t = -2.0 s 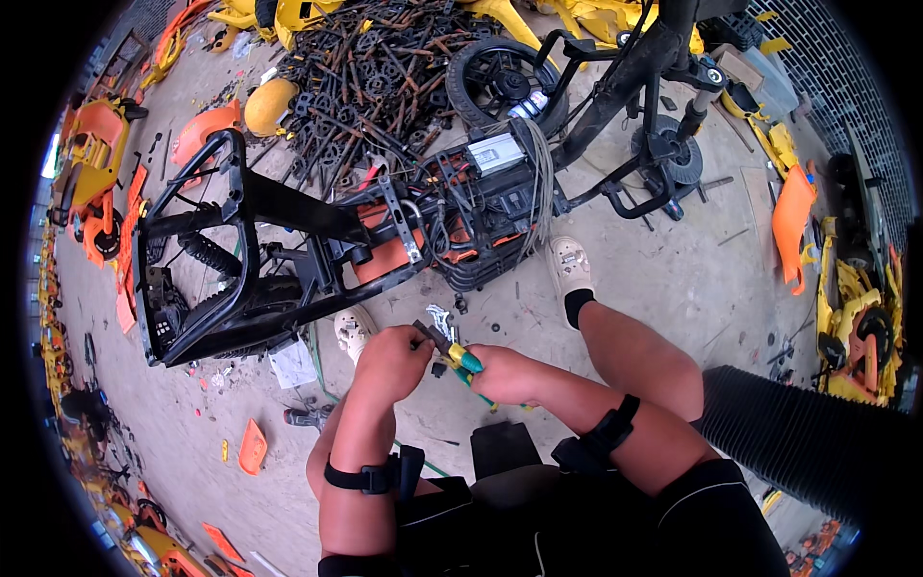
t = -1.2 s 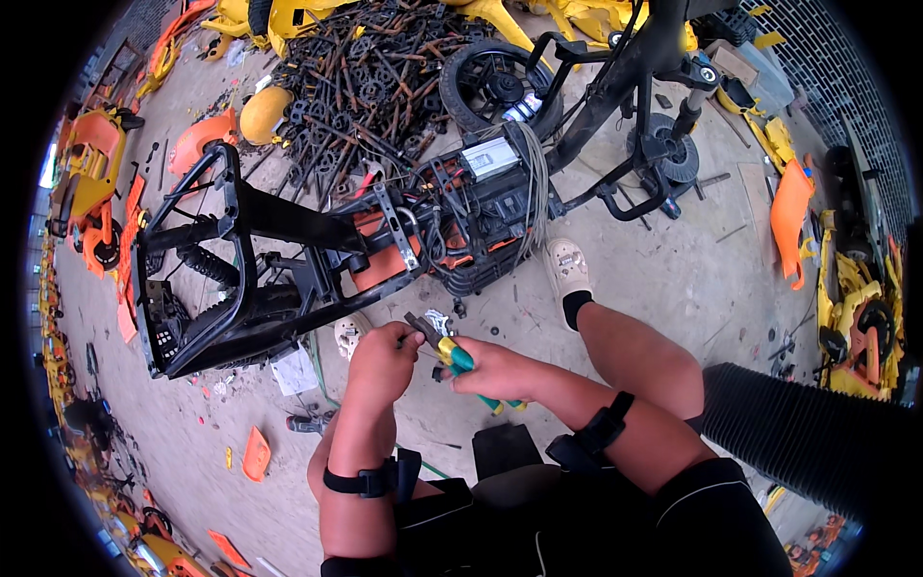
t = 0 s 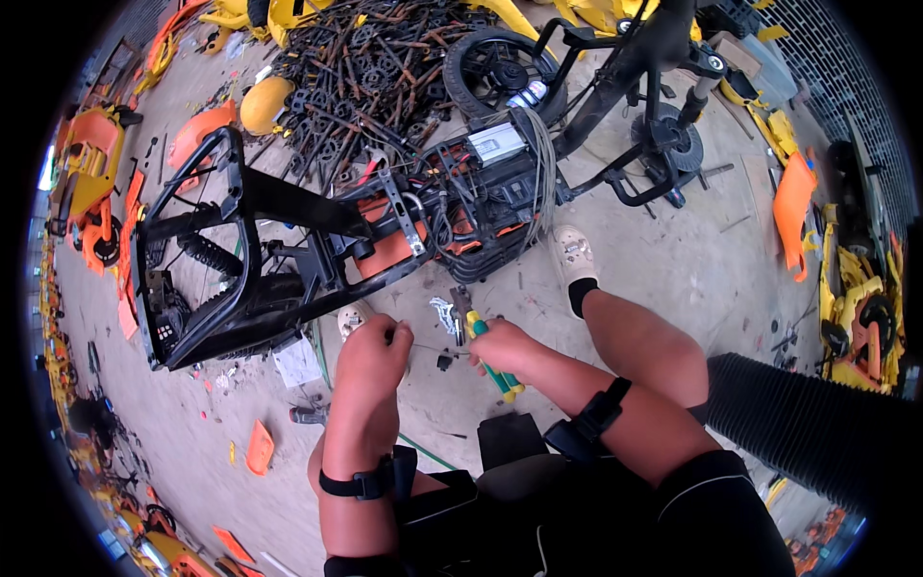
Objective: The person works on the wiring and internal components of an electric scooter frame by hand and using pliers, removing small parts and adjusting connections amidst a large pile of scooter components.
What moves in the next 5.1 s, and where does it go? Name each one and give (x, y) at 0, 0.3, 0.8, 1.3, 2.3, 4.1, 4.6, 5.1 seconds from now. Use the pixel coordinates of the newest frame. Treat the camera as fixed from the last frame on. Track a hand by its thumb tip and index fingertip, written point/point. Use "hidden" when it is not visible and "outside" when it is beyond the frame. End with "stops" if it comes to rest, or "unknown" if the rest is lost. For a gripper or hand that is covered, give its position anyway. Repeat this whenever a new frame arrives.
green and yellow pliers: (480, 333) (470, 341) (446, 352) (445, 344) (478, 281) (600, 258) (498, 261) (482, 277)
short grey cable piece: (392, 333) (390, 333) (397, 308) (396, 298) (368, 328) (424, 254) (427, 239) (438, 253)
left hand: (411, 327)/(395, 338) (410, 320)/(391, 340) (395, 307)/(403, 290) (390, 306)/(391, 280) (371, 337)/(329, 288) (405, 228)/(423, 221) (421, 252)/(430, 250) (437, 260)/(437, 257)
right hand: (471, 349)/(473, 349) (464, 362)/(461, 350) (468, 381)/(430, 352) (471, 378)/(424, 338) (499, 343)/(447, 296) (596, 328)/(557, 245) (493, 334)/(486, 281) (497, 336)/(484, 275)

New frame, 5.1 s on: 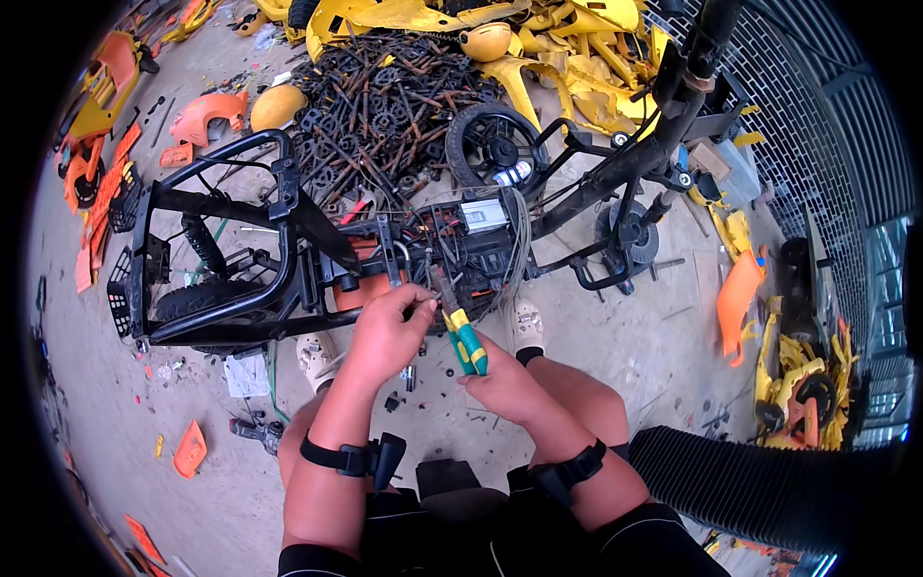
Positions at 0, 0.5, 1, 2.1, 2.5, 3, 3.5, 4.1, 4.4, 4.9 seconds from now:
green and yellow pliers: (460, 329) (453, 327) (449, 326) (443, 329) (445, 330) (453, 320) (533, 285) (440, 379) (442, 384) (451, 372)
short grey cable piece: (431, 301) (422, 304) (420, 305) (413, 302) (414, 305) (422, 301) (377, 286) (421, 340) (423, 346) (426, 325)
left hand: (430, 307)/(429, 305) (424, 307)/(421, 304) (421, 308)/(419, 302) (415, 304)/(413, 298) (414, 305)/(413, 298) (422, 303)/(419, 297) (375, 285)/(381, 279) (411, 314)/(424, 340) (418, 330)/(427, 349) (424, 305)/(436, 331)
right hand: (466, 380)/(461, 328) (460, 374)/(462, 317) (446, 374)/(451, 324) (447, 362)/(452, 340) (449, 363)/(455, 337) (458, 357)/(464, 329) (519, 322)/(525, 300) (466, 400)/(448, 369) (475, 401)/(448, 373) (476, 405)/(438, 376)

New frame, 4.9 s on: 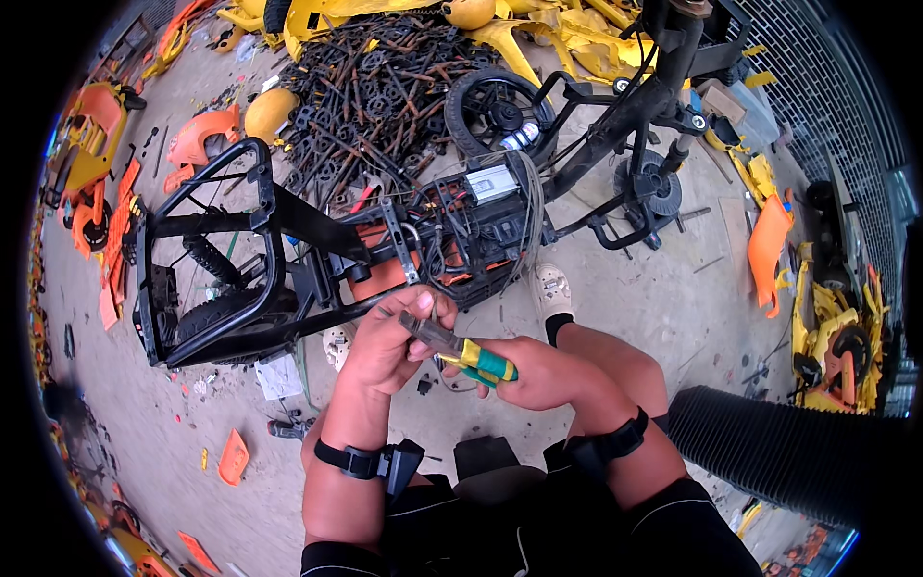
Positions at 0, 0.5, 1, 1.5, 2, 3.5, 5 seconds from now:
green and yellow pliers: (466, 355) (460, 368) (468, 325) (481, 302) (485, 292) (465, 312) (460, 315)
short grey cable piece: (428, 310) (397, 286) (405, 286) (426, 304) (423, 283) (436, 298) (426, 301)
left hand: (424, 290)/(441, 315) (387, 265)/(407, 278) (391, 265)/(413, 277) (410, 292)/(423, 288) (402, 273)/(416, 273) (440, 295)/(432, 289) (426, 300)/(421, 298)
right hand: (495, 387)/(453, 360) (497, 393)/(447, 364) (493, 371)/(448, 328) (496, 356)/(466, 304) (488, 344)/(469, 294) (481, 362)/(466, 302) (466, 359)/(458, 304)

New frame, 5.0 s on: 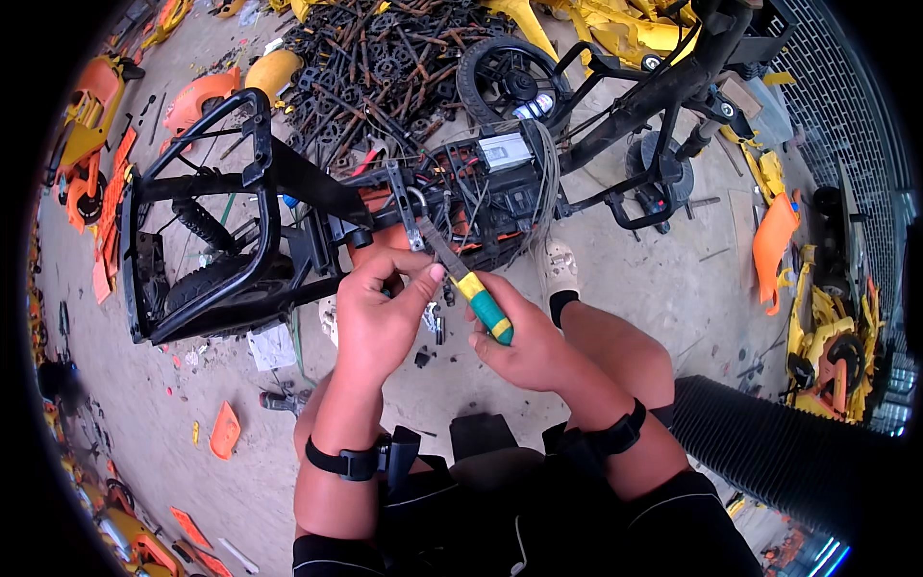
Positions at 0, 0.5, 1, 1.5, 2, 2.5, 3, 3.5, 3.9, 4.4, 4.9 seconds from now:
green and yellow pliers: (472, 288) (542, 250) (479, 292) (474, 292) (469, 294) (472, 291) (471, 292) (487, 286) (570, 241) (504, 280) (489, 292)
short grey cable piece: (437, 273) (431, 271) (445, 271) (450, 266) (445, 271) (445, 271) (436, 276) (439, 265) (435, 273) (452, 270) (453, 285)
left hand: (437, 272)/(432, 269) (426, 273)/(427, 266) (438, 275)/(439, 265) (450, 270)/(445, 263) (446, 269)/(442, 267) (443, 267)/(439, 265) (435, 276)/(432, 273) (438, 272)/(436, 272) (437, 272)/(437, 270) (445, 267)/(455, 261) (450, 282)/(454, 279)
right hand: (476, 337)/(471, 277) (525, 288)/(514, 249) (491, 337)/(480, 286) (476, 343)/(475, 277) (473, 342)/(474, 280) (462, 343)/(466, 287) (470, 324)/(478, 286) (493, 325)/(495, 295) (556, 285)/(546, 250) (514, 322)/(502, 284) (501, 335)/(484, 296)

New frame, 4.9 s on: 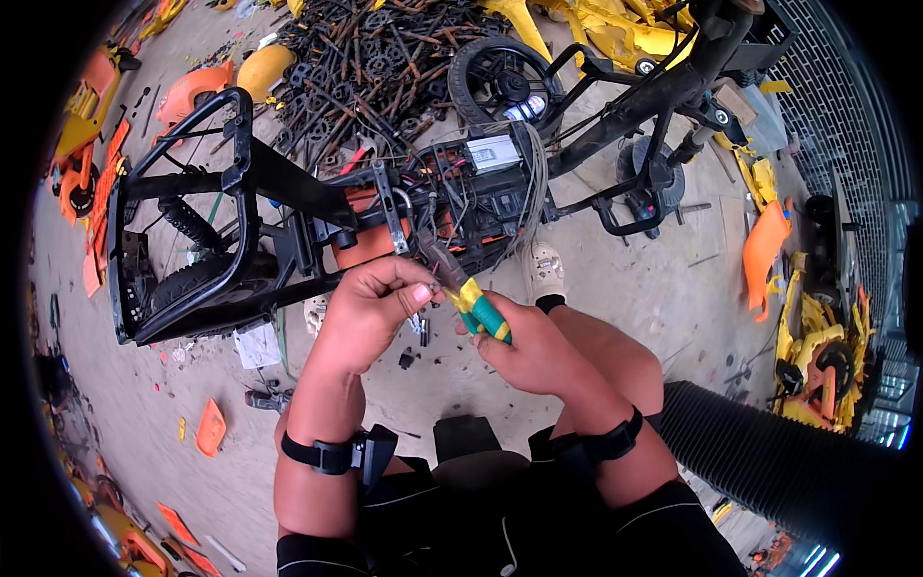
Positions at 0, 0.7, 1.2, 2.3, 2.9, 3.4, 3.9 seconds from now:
green and yellow pliers: (470, 299) (466, 301) (465, 298) (466, 320) (514, 285) (503, 289) (504, 295)
short grey cable piece: (433, 291) (432, 296) (430, 292) (396, 270) (392, 309) (447, 299) (393, 265)
left hand: (430, 289)/(433, 286) (429, 297)/(432, 295) (427, 293)/(430, 293) (397, 268)/(397, 266) (396, 294)/(396, 233) (433, 294)/(439, 273) (352, 253)/(351, 236)
right hand: (481, 343)/(465, 302) (478, 345)/(468, 291) (476, 343)/(465, 288) (489, 354)/(478, 306) (512, 320)/(494, 282) (502, 333)/(487, 274) (503, 328)/(487, 292)

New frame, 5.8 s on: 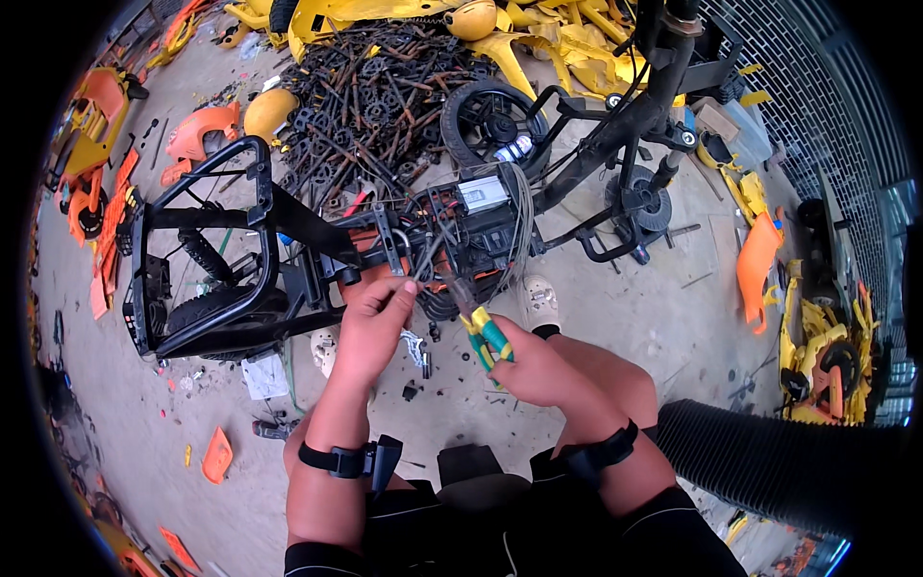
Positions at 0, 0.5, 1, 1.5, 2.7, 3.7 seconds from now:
green and yellow pliers: (479, 325) (459, 333) (455, 343) (446, 377) (432, 316) (427, 320)
short grey cable piece: (420, 273) (433, 305) (427, 315) (436, 330) (386, 303) (375, 297)
left hand: (412, 284)/(422, 290) (427, 322)/(424, 324) (418, 330)/(419, 322) (402, 364)/(419, 317) (364, 266)/(403, 264) (363, 273)/(379, 260)
right hand: (493, 365)/(477, 316) (484, 365)/(462, 316) (459, 375)/(454, 326) (453, 406)/(446, 369) (454, 350)/(441, 325) (463, 343)/(420, 305)

